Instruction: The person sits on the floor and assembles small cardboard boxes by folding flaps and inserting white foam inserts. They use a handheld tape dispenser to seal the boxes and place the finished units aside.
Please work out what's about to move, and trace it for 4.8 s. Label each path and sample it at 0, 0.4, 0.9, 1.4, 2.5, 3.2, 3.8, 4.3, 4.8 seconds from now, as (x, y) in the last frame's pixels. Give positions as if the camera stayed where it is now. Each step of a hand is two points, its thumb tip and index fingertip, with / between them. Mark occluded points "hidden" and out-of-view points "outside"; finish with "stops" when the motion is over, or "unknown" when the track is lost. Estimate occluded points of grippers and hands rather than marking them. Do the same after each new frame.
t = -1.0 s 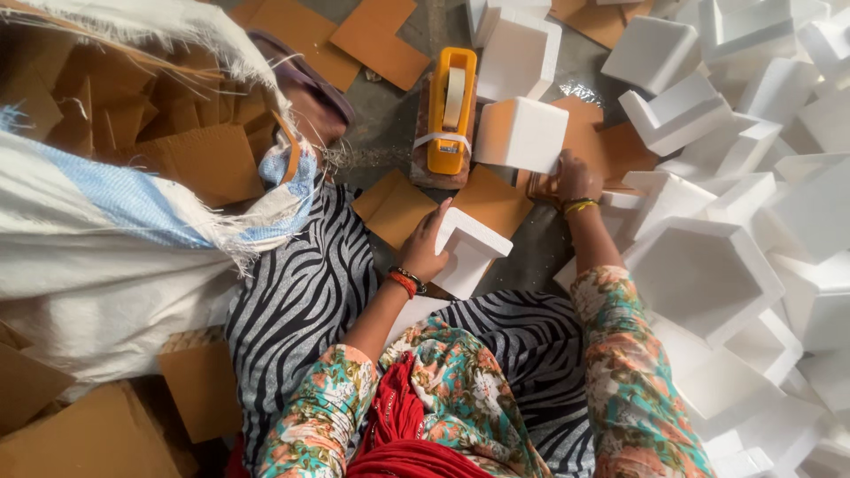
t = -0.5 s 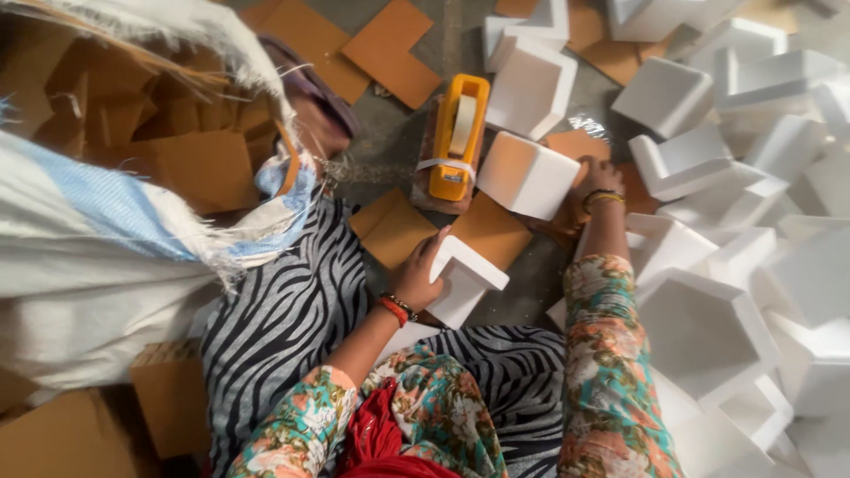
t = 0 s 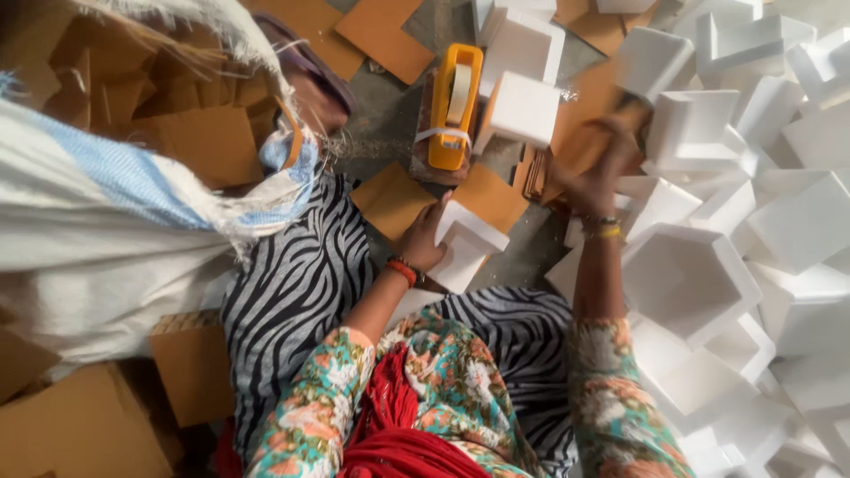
white foam corner piece: (465, 244) (452, 268) (457, 270) (480, 228) (440, 228) (425, 191) (431, 193) (422, 196) (433, 238)
L-shaped brown cardboard piece: (591, 117) (459, 225) (462, 227) (466, 259) (442, 259) (426, 229) (429, 232) (422, 234) (435, 245)
left hand: (442, 242)/(447, 194) (457, 227)/(452, 207) (451, 228)/(454, 205) (452, 219)/(460, 190) (413, 245)/(406, 197) (422, 204)/(418, 181) (425, 201)/(423, 179) (404, 207)/(420, 180) (401, 230)/(418, 211)
right hand: (546, 172)/(586, 133) (469, 287)/(450, 236) (479, 265)/(453, 239) (464, 271)/(452, 252) (466, 227)/(467, 219) (464, 171)/(462, 173) (457, 211)/(460, 227) (449, 160)/(448, 162) (477, 206)/(471, 199)

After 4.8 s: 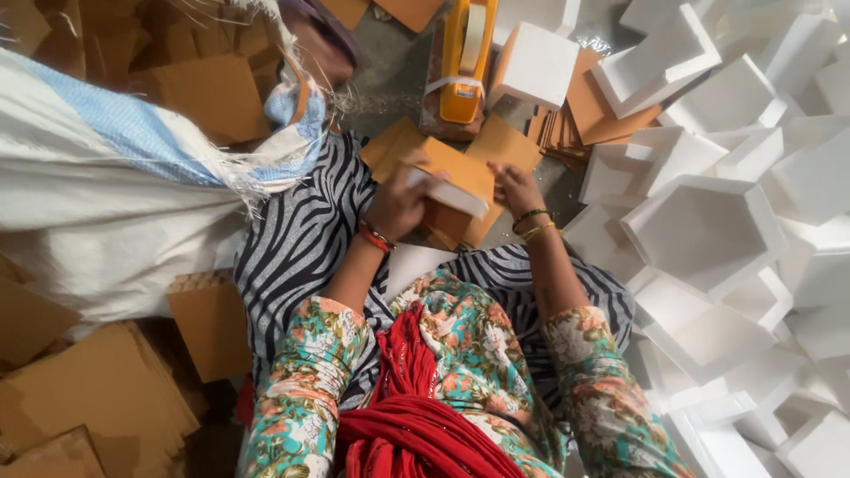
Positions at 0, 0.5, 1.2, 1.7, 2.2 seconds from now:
white foam corner piece: (449, 195) (431, 151) (450, 145) stops
L-shaped brown cardboard piece: (452, 202) (436, 194) (443, 189) stops
left hand: (416, 189)/(434, 168) (415, 159)/(415, 135) (450, 155)/(451, 132) (447, 157)/(446, 135) (442, 159)/(448, 133)
right hand: (492, 166)/(486, 160) (467, 167)/(473, 142) (493, 109)/(493, 118) (473, 66)/(480, 83) (463, 162)/(478, 169)

